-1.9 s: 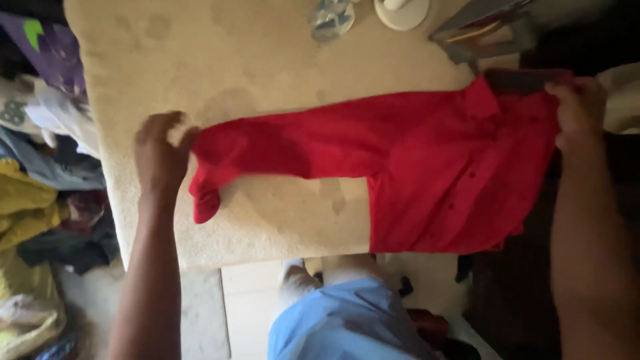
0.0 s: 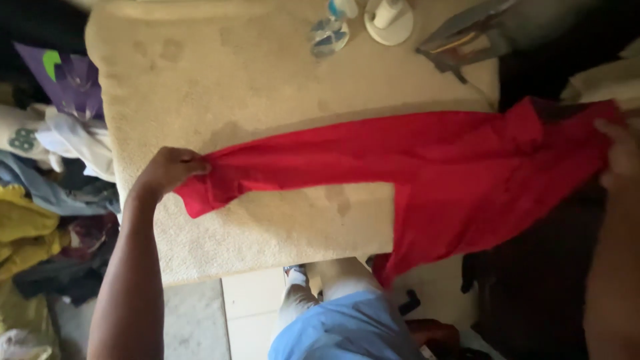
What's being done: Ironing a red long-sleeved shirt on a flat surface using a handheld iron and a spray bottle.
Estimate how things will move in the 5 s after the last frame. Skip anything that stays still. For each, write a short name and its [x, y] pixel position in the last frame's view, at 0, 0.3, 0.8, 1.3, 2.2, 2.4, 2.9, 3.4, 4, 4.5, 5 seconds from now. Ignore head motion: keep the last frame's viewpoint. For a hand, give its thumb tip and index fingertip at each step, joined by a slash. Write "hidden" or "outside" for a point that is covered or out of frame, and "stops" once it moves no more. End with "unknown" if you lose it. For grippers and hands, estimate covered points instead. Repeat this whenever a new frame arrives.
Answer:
red long-sleeved shirt: [430, 170] [397, 174] [390, 174] [392, 167] [371, 167] [371, 168] [366, 168] [373, 167] [402, 181] stops
clear spray bottle with blue nozzle: [333, 28] [333, 28] [333, 28] [333, 28] [333, 28] [333, 28] [333, 28] [333, 28] [333, 28] [333, 28] [397, 133]
left hand: [206, 168]/[202, 165] [183, 218]/[166, 218] [172, 199]/[166, 205] [180, 162]/[174, 163] [162, 193]/[158, 195] [160, 190]/[155, 192] [162, 187]/[150, 183] [168, 159]/[161, 159] [315, 160]/[307, 137] [264, 217]/[268, 215] [328, 202]/[332, 201]
right hand: [622, 136]/[628, 124] [504, 139]/[515, 130] [374, 212]/[373, 203] [401, 115]/[404, 115] [370, 198]/[368, 194] [367, 200]/[370, 201] [378, 184]/[377, 182] [394, 124]/[395, 116] [339, 158]/[345, 134] [350, 99]/[372, 64] [402, 113]/[391, 94]

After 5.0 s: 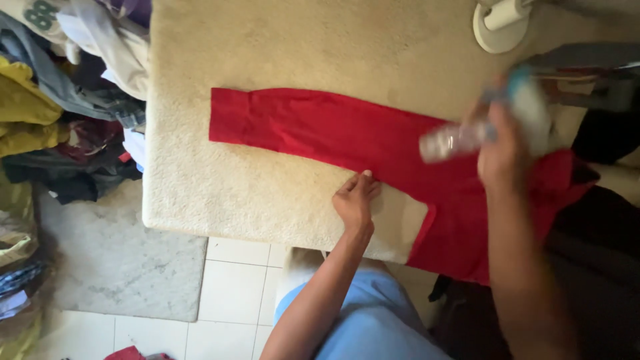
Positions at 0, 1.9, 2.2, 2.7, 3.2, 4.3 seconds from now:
red long-sleeved shirt: [435, 180] [435, 180] [435, 180] [435, 180] [454, 176] [449, 163]
clear spray bottle with blue nozzle: [480, 130] hidden [456, 6] stops
grey handheld iron: [590, 80] [590, 80] [590, 80] [609, 85] [491, 155] [412, 125]
left hand: [366, 171]/[368, 172] [363, 185]/[365, 181] [404, 186]/[402, 182] [410, 194]/[407, 192] [420, 185]/[419, 185] [395, 164]/[393, 164]

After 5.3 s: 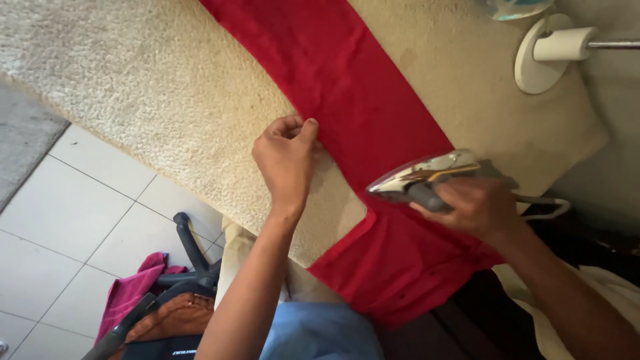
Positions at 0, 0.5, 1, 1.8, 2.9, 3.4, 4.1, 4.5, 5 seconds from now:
red long-sleeved shirt: [385, 155] [384, 150] [356, 142] [328, 100] [325, 147] [322, 135] [335, 155] [365, 157] [408, 179]
grey handheld iron: [435, 185] [428, 186] [393, 185] [321, 143] [240, 29] [227, 5] [237, 11] outside [437, 60]
left hand: [310, 117]/[311, 122] [305, 112]/[306, 120] [255, 54]/[260, 69] outside outside outside outside outside [345, 58]/[350, 16]
right hand: [419, 207]/[442, 195] [410, 205]/[434, 196] [395, 199]/[420, 190] [354, 158]/[381, 153] [317, 73]/[353, 78] [311, 67]/[349, 73] [313, 53]/[350, 62] [329, 38]/[363, 40] [422, 89]/[461, 109]

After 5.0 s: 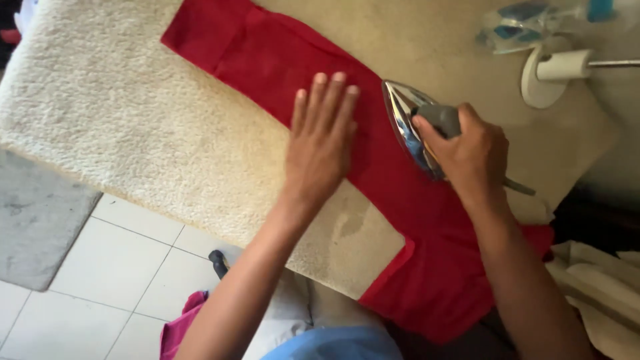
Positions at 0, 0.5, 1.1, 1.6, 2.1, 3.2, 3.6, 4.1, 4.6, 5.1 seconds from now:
red long-sleeved shirt: [420, 210] [420, 210] [385, 191] [367, 193] [402, 191] [403, 192] [411, 217] [417, 168] [390, 221] [411, 220]
grey handheld iron: [425, 125] [455, 174] [341, 81] [310, 82] [294, 94] [275, 43] [313, 104] [381, 175] [419, 198] [305, 125]
left hand: [341, 114]/[340, 80] [317, 65]/[302, 16] [184, 39]/[169, 23] [167, 26]/[162, 22] [156, 18]/[156, 16] [148, 18]/[142, 17] [154, 23]/[147, 24] [158, 25]/[146, 26] [146, 34]/[135, 37] [134, 27]/[126, 30]
right hand: [417, 126]/[457, 139] [445, 175]/[473, 186] [331, 82]/[367, 87] [299, 78]/[337, 82] [282, 91]/[320, 93] [257, 38]/[303, 51] [308, 95]/[346, 105] [377, 170]/[403, 172] [412, 197]/[436, 195] [288, 123]/[321, 120]

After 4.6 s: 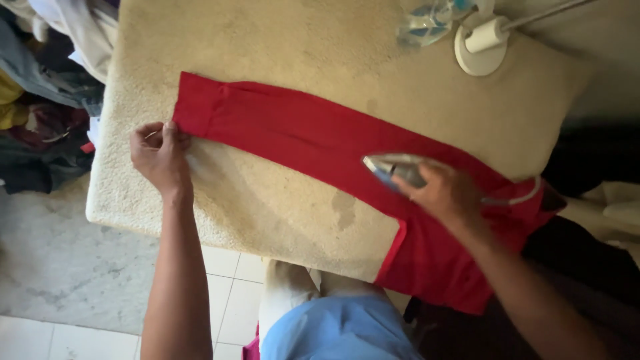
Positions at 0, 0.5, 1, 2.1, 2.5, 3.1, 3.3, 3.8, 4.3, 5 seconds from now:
red long-sleeved shirt: [400, 202] [420, 195] [403, 197] [398, 207] [398, 207] [398, 207] [398, 207] [398, 207] [398, 207] [404, 223]
grey handheld iron: [405, 175] [284, 147] [267, 127] [409, 145] [336, 145] [443, 134] [533, 140] [570, 113] [572, 109] [599, 92]
left hand: [167, 122]/[162, 126] [159, 121]/[156, 124] [152, 118]/[149, 121] [320, 140]/[307, 107] [220, 167]/[196, 142] [334, 188]/[324, 155] [367, 181]/[364, 147] [381, 188]/[379, 159] [448, 189]/[463, 169] [502, 218]/[530, 198]
right hand: [397, 176]/[421, 169] [270, 150]/[294, 140] [260, 124]/[290, 121] [399, 142]/[428, 146] [326, 148]/[350, 137] [439, 140]/[467, 143] [553, 137]/[553, 146] [614, 131]/[600, 122] [605, 131]/[597, 115] [539, 241]/[534, 221]

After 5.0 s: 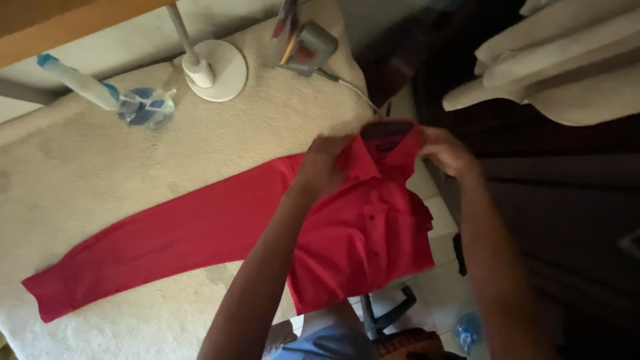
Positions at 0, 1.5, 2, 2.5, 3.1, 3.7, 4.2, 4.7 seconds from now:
red long-sleeved shirt: [315, 225] outside outside outside [160, 248] [206, 245] [186, 245] [171, 228]
left hand: [348, 171]/[350, 136] outside unknown
right hand: [416, 147]/[405, 130] outside outside unknown

